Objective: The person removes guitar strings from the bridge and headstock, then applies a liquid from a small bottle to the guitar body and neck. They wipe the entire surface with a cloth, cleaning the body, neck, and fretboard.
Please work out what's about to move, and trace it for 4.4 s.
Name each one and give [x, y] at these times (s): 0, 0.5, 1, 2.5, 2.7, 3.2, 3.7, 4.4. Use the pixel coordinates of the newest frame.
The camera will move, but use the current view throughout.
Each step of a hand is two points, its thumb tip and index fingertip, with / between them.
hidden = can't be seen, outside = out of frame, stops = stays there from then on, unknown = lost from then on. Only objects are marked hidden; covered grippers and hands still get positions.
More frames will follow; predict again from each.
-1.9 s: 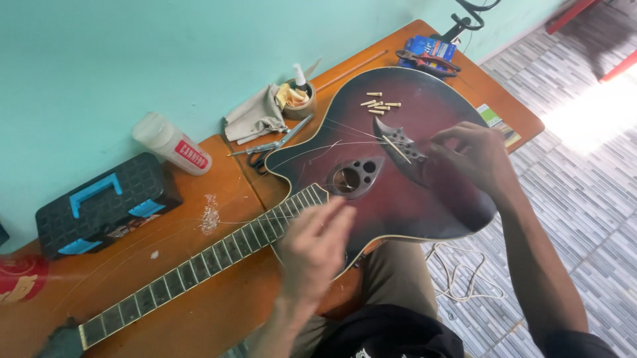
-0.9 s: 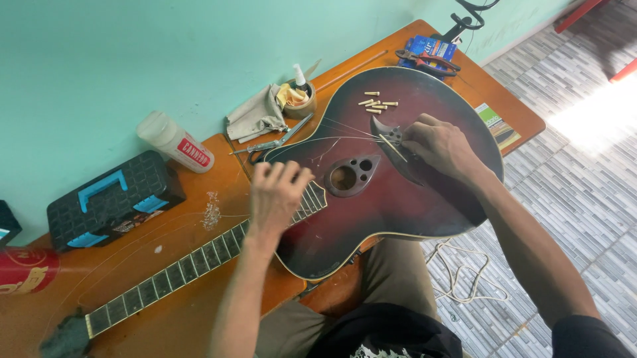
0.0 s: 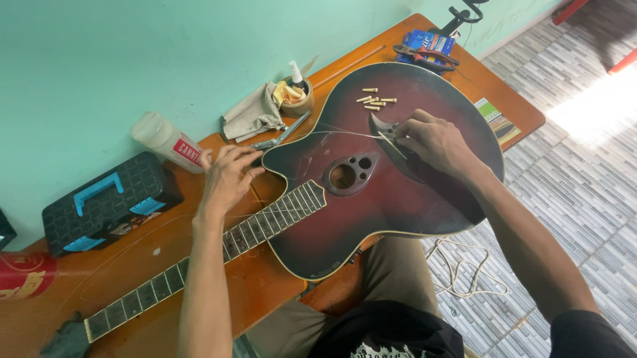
thin metal guitar string: [309, 136] [317, 134] [316, 131] [193, 203] [169, 210] [168, 224] [169, 224] [156, 220]
left hand: [263, 169]/[261, 155] [321, 172]/[355, 155] [374, 162]/[388, 145] [73, 255]/[77, 257] [54, 279]/[52, 278] [62, 288]/[60, 271] [58, 295]/[72, 270] [53, 289]/[66, 278]
right hand: [400, 138]/[401, 135] [402, 137]/[404, 134] [404, 135]/[403, 133] [310, 147]/[304, 144] [267, 162]/[275, 159] [252, 176]/[260, 176] [260, 173]/[264, 172] [244, 183]/[236, 188]

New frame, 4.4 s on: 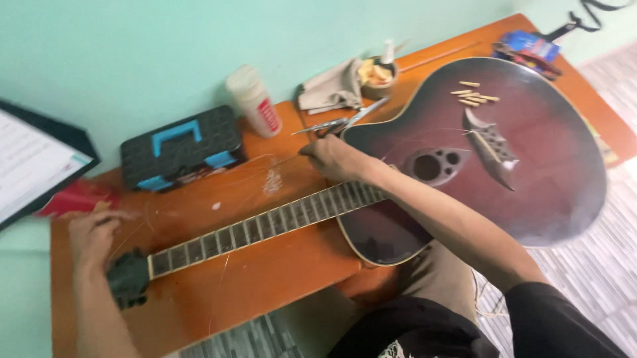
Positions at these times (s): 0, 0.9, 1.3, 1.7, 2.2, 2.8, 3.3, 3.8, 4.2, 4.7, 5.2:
thin metal guitar string: [224, 174] [220, 199] [220, 199] [220, 199] hidden hidden hidden hidden hidden hidden hidden
thin metal guitar string: hidden hidden [333, 264] [309, 216] [283, 189] [245, 193] [210, 277] [255, 186] [224, 193] [201, 193] [205, 192]
left hand: [115, 223]/[128, 214] [335, 285]/[318, 258] [356, 272]/[359, 262] [299, 210]/[307, 190] [199, 172]/[191, 159] [92, 197]/[81, 188] [84, 203]/[70, 193] [61, 223]/[52, 216] [24, 302]/[2, 293] [62, 262]/[54, 250] [85, 243]/[88, 238]
right hand: [313, 154]/[301, 157] [366, 264]/[352, 244] [349, 275]/[333, 245] [341, 225]/[327, 221] [369, 216]/[347, 218] [386, 235]/[367, 238] [351, 356]/outside [397, 160]/[394, 157] [382, 112]/[380, 105] [317, 116]/[314, 111] [323, 128]/[317, 126]

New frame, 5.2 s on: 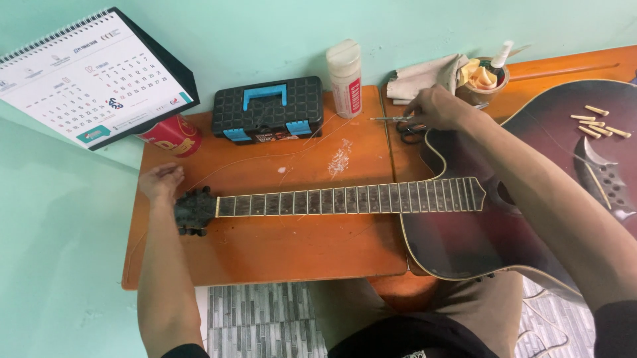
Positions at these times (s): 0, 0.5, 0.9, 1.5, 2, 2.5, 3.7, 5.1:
thin metal guitar string: hidden hidden hidden hidden [455, 139] [456, 147] [399, 145] [297, 154]
left hand: [171, 169]/[174, 165] [162, 162]/[168, 165] [154, 165]/[154, 159] [217, 133]/[217, 123] [269, 148]/[275, 138] [285, 152]/[288, 143] [529, 166]/[545, 152] [219, 152]/[220, 151]
right hand: [409, 122]/[404, 118] [440, 94]/[424, 96] [431, 83]/[414, 84] [623, 201]/[626, 195] [609, 177]/[612, 172] [617, 187]/[613, 176] [568, 162]/[569, 161] [395, 136]/[395, 132]

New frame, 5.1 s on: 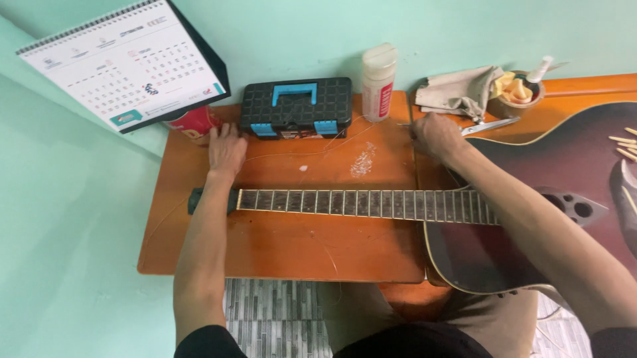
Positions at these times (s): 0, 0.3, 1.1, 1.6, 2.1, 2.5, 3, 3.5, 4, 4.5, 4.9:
thin metal guitar string: [318, 153] [317, 148] [342, 150] hidden hidden hidden hidden hidden hidden hidden hidden
thin metal guitar string: hidden hidden hidden [536, 137] [533, 134] [526, 132] [440, 121] [358, 129] [332, 135] stops
left hand: [242, 145]/[242, 144] [243, 142]/[238, 144] [292, 130]/[293, 109] [498, 143]/[513, 134] [620, 172]/outside [539, 143]/[542, 140] [259, 120]/[266, 122] [217, 127]/[213, 132] [216, 145]/[209, 140] [208, 126]/[200, 130] [221, 139]/[224, 140]
right hand: [419, 143]/[419, 139] [409, 145]/[406, 133] [509, 206]/[506, 190] outside outside outside outside [516, 131]/[519, 130] [449, 124]/[452, 123] [445, 125]/[446, 124] [438, 129]/[437, 128]

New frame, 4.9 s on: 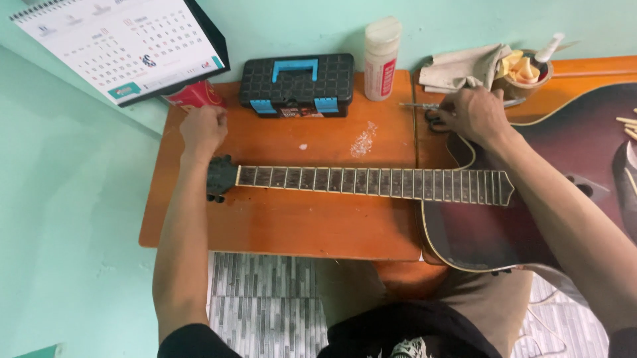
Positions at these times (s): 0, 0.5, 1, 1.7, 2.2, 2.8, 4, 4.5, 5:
left hand: [223, 118]/[226, 119] [238, 133]/[245, 126] [294, 177]/[299, 172] [263, 200]/[271, 189] [260, 204]/[268, 192] [261, 203]/[265, 193] [259, 202]/[261, 193] [262, 201]/[265, 193] [260, 202]/[268, 194]
right hand: [446, 111]/[445, 110] [444, 131]/[443, 124] [504, 167]/[504, 155] outside outside/[629, 126] outside/[630, 132] outside outside outside

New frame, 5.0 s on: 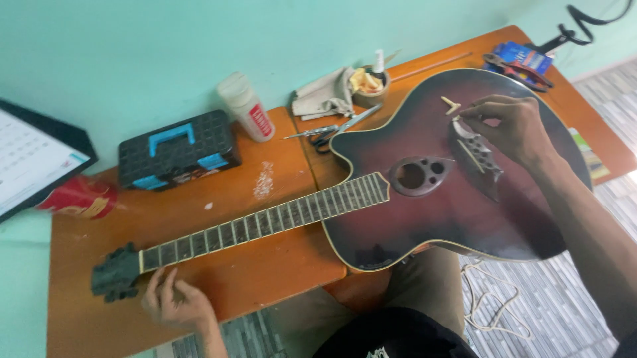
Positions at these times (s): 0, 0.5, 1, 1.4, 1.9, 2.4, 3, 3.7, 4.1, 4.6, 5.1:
bunch of cream bridge pins: [473, 117] [279, 147] [276, 150] [275, 154] stops
bunch of cream bridge pins: [453, 108] [453, 108] [453, 108] [453, 108] [453, 108] [453, 108] [452, 109] [455, 100] [449, 102] [449, 105] [428, 109]
right hand: [465, 120]/[461, 116] [280, 149]/[276, 149] [280, 154]/[272, 151] [278, 157]/[272, 151] [269, 158]/[269, 148] [460, 114]/[440, 104] [463, 121]/[454, 115] [461, 94]/[467, 98] [460, 104]/[447, 102] [442, 105]/[452, 104] [421, 114]/[421, 111]

